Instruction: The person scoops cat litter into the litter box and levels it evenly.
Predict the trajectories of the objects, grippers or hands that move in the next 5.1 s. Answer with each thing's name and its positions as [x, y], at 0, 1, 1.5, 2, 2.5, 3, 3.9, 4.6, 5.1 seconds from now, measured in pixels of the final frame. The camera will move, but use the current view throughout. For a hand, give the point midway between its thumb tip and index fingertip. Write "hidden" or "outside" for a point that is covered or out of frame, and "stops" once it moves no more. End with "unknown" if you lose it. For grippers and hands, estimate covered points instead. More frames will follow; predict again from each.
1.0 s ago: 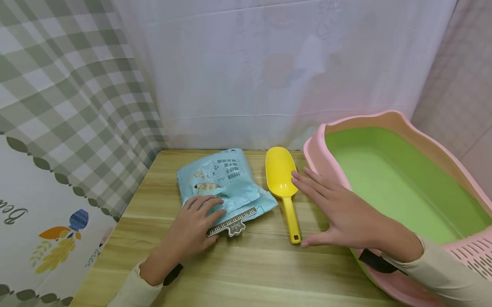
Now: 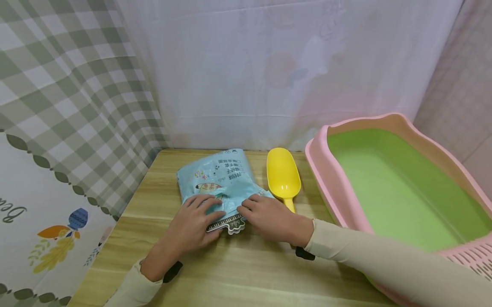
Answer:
piano-key patterned bag clip: [232, 222] [232, 219] [234, 214] [235, 214] [234, 214] [234, 214] [235, 212] [242, 213] [253, 212]
right hand: [240, 217] [244, 211] [249, 205] [247, 210] [241, 214] [241, 212] [248, 210] [255, 212] [266, 213]

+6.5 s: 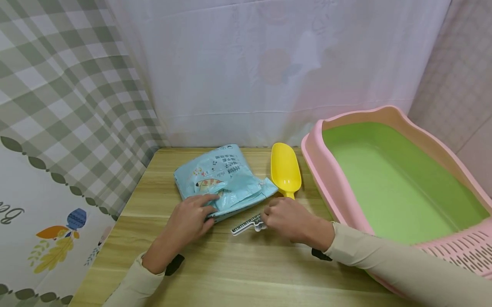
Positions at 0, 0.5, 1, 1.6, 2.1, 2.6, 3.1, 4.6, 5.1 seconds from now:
piano-key patterned bag clip: [254, 223] [256, 234] [256, 235] [255, 231] stops
right hand: [264, 221] [264, 234] [265, 233] [262, 230] [265, 230] [267, 230] [259, 206] [265, 188] [271, 189]

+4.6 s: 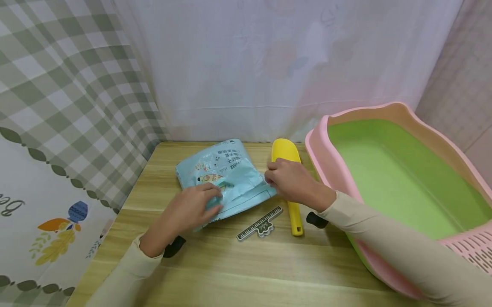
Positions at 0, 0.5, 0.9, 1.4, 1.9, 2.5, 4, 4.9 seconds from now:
left hand: [217, 204] [207, 192] [217, 200] [225, 212] [226, 217] [235, 205] [234, 192] [237, 196]
right hand: [268, 185] [274, 186] [277, 196] [271, 195] [270, 203] [264, 185] [258, 195] [269, 202]

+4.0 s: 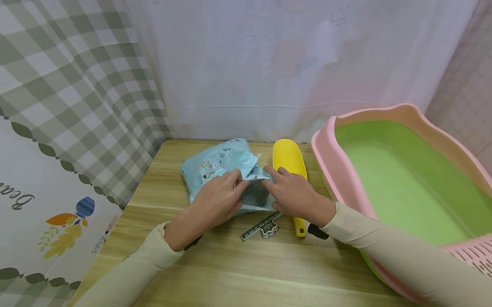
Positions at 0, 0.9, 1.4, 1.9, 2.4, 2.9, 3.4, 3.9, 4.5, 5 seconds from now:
yellow plastic scoop: [291, 177] [291, 177] [291, 177] [291, 177] [289, 180] [287, 179] [290, 174] [293, 172] [295, 211] [292, 223]
left hand: [240, 192] [242, 196] [242, 198] [243, 199] [243, 199] [242, 199] [242, 199] [242, 199] [240, 203] [242, 205]
right hand: [264, 195] [275, 203] [298, 205] [295, 207] [292, 203] [290, 201] [295, 197] [304, 200] [326, 239] [325, 244]

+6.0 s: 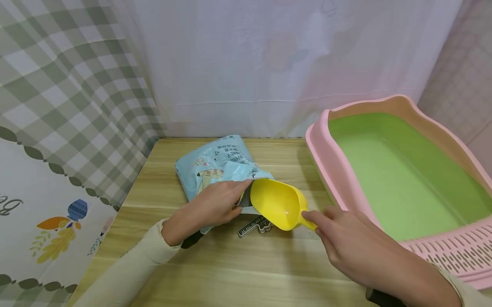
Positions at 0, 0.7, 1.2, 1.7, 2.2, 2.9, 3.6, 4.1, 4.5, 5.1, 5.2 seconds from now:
yellow plastic scoop: [286, 211] [283, 205] [277, 204] [270, 203] [267, 204] [262, 204] [264, 207] [267, 212] [269, 216] [276, 221] [278, 222]
right hand: [307, 227] [304, 222] [289, 215] [280, 214] [275, 214] [272, 213] [277, 215] [281, 224] [284, 231] [296, 239] [298, 240]

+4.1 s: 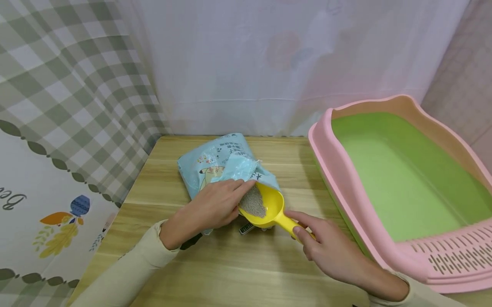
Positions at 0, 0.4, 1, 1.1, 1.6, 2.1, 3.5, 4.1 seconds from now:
yellow plastic scoop: [270, 210] [272, 214] [279, 219] [281, 220] [287, 226] [290, 229] [318, 218] [343, 196]
right hand: [284, 222] [286, 230] [298, 237] [301, 238] [313, 246] [319, 251] [365, 246] [388, 223]

